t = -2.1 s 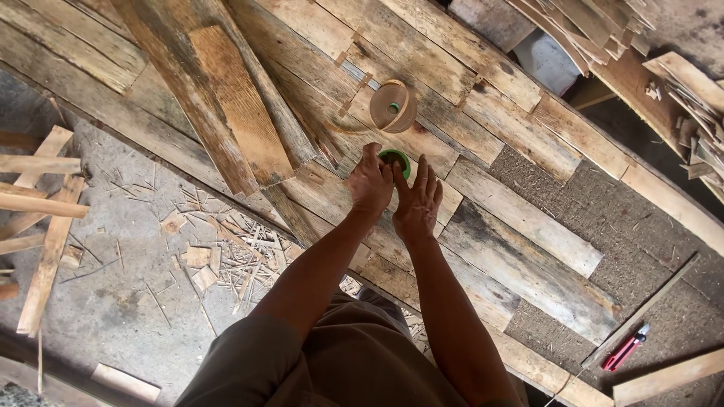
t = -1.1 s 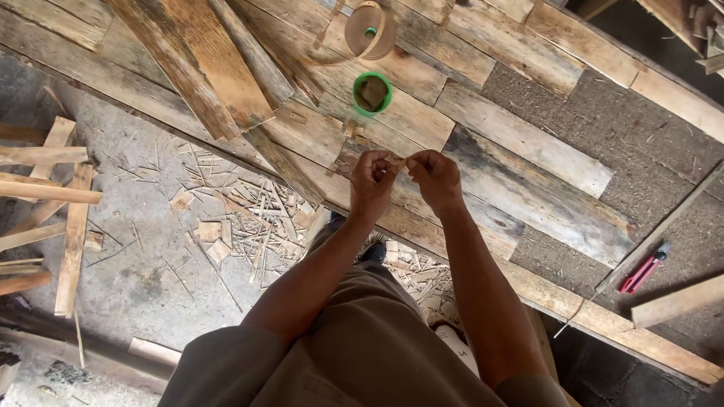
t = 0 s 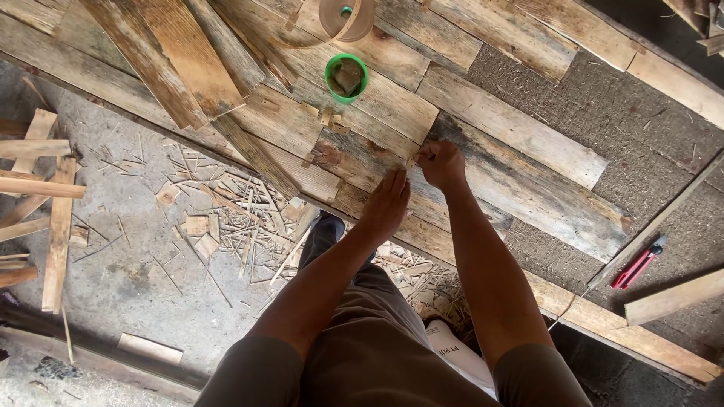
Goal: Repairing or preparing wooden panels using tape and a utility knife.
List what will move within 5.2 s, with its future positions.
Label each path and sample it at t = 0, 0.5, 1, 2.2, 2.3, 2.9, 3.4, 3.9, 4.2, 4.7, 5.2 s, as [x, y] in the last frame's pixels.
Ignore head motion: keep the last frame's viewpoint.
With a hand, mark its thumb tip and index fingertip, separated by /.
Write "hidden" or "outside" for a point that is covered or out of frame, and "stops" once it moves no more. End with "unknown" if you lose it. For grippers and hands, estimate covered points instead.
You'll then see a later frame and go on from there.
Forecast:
left hand: [407, 208]/[406, 176] [414, 212]/[414, 173] [415, 209]/[413, 171] [420, 210]/[413, 170] [419, 211]/[413, 169] [418, 212]/[407, 170] [406, 202]/[404, 165] [330, 202]/[315, 176] [306, 200]/[288, 174] [318, 166]/[307, 148] [322, 157]/[311, 136]
right hand: [414, 157]/[420, 157] [415, 156]/[419, 157] [415, 155]/[418, 156] [417, 145]/[434, 151] [417, 145]/[435, 150] [409, 156]/[431, 149] [411, 165]/[431, 143] [360, 153]/[354, 139] [351, 150]/[346, 142] [350, 150]/[350, 142] [346, 143]/[349, 138]

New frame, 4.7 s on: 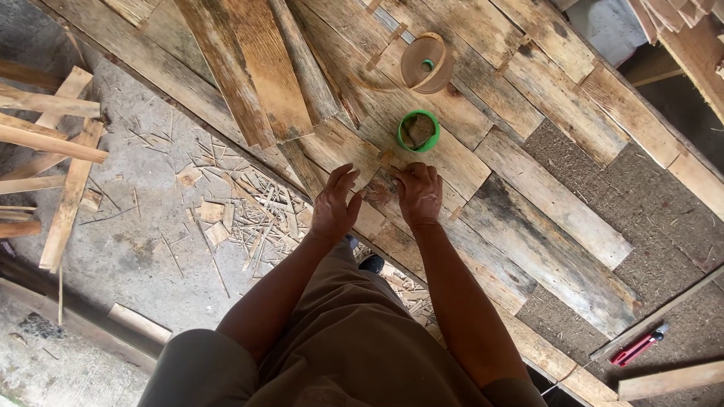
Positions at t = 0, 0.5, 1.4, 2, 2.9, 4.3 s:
short strip of brown paper tape: [395, 172] [392, 167] [418, 148] [427, 133] [435, 137] [440, 146]
left hand: [362, 191]/[356, 171] [367, 183]/[363, 161] [413, 144]/[413, 144] [431, 137]/[396, 121] [428, 127]/[414, 109] [429, 145]/[420, 125]
right hand: [395, 183]/[397, 175] [392, 175]/[396, 171] [421, 153]/[423, 145] [433, 140]/[451, 134] [442, 145]/[461, 135] [448, 153]/[459, 148]

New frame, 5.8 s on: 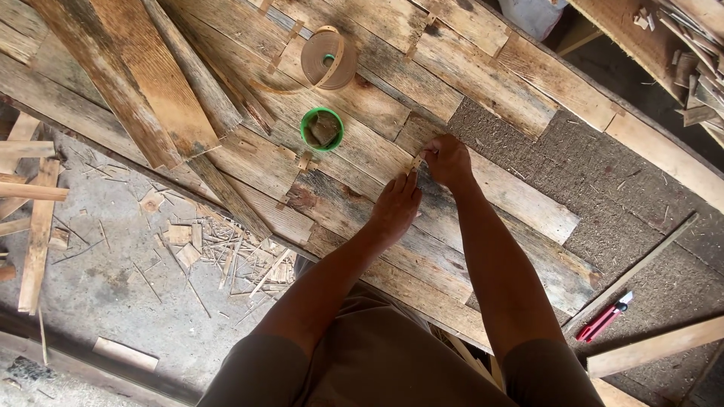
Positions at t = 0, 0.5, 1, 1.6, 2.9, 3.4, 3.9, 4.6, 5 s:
left hand: [411, 204]/[411, 189] [417, 204]/[414, 191] [421, 206]/[415, 186] [422, 207]/[415, 185] [422, 216]/[416, 185] [424, 217]/[417, 190] [427, 216]/[417, 189] [362, 245]/[357, 232] [286, 231]/[283, 225]
right hand: [421, 153]/[429, 152] [421, 155]/[427, 153] [423, 153]/[428, 151] [419, 150]/[437, 150] [412, 161]/[438, 149] [424, 147]/[440, 148] [421, 147]/[440, 152] [420, 159]/[440, 145] [355, 181]/[352, 174]

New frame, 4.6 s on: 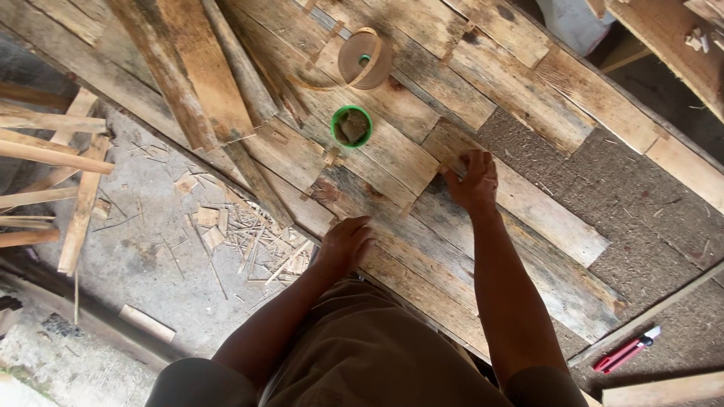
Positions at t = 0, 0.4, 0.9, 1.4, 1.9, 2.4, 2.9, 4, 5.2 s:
short strip of brown paper tape: [331, 156] [331, 156] [321, 159] [312, 163] [332, 148] [356, 127] [369, 134] [371, 134] [384, 162]
left hand: [375, 247]/[372, 233] [303, 225]/[301, 219] [282, 222]/[280, 218] [280, 191]/[279, 185] [326, 145]/[327, 145] [341, 121]/[344, 116] [369, 123]/[339, 115] [360, 130]/[354, 105] [382, 161]/[376, 151]
right hand: [443, 169]/[464, 156] [376, 183]/[373, 176] [318, 171]/[317, 153] [312, 165]/[310, 161] [339, 151]/[338, 142] [367, 132]/[382, 124] [370, 136]/[387, 129] [378, 143]/[392, 125] [396, 161]/[400, 162]

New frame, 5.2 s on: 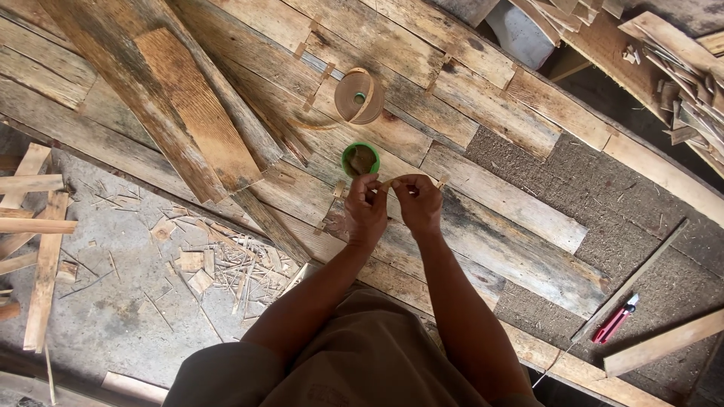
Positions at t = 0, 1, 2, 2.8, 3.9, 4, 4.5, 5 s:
short strip of brown paper tape: [386, 184] [420, 167] [420, 164] [420, 165] [420, 161] [420, 160] [414, 176] [414, 176]
left hand: [385, 184]/[377, 175] [421, 216]/[419, 183] [424, 218]/[416, 179] [418, 203]/[404, 160] [420, 207]/[404, 158] [419, 207]/[405, 158] [419, 208]/[406, 157] [421, 223]/[409, 172]
right hand: [396, 181]/[399, 181] [420, 167]/[424, 164] [420, 162]/[434, 160] [417, 160]/[432, 162] [418, 159]/[432, 157] [417, 160]/[433, 157] [422, 179]/[435, 155] [430, 212]/[442, 192]

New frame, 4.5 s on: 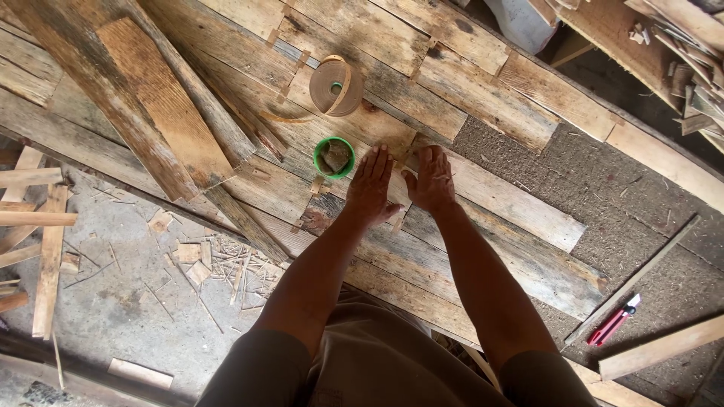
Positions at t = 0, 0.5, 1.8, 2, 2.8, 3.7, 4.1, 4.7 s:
stack of thin weathered wooden planks: [124, 98] [124, 98] [124, 98] [124, 98] [124, 98] [157, 106] [144, 98] [158, 84]
left hand: [402, 207]/[387, 152] [403, 223]/[389, 168] [270, 299]/[261, 313] [266, 314]/[269, 316] [294, 349]/[295, 333] [200, 217]/[201, 212] [180, 199]/[190, 202] [207, 180]/[200, 187]
right hand: [405, 175]/[419, 148] [411, 212]/[423, 191] [377, 370]/[376, 370] [379, 386]/[381, 384] [434, 400]/[422, 393] [364, 361]/[367, 356] [371, 355]/[375, 347] [368, 353]/[371, 344]

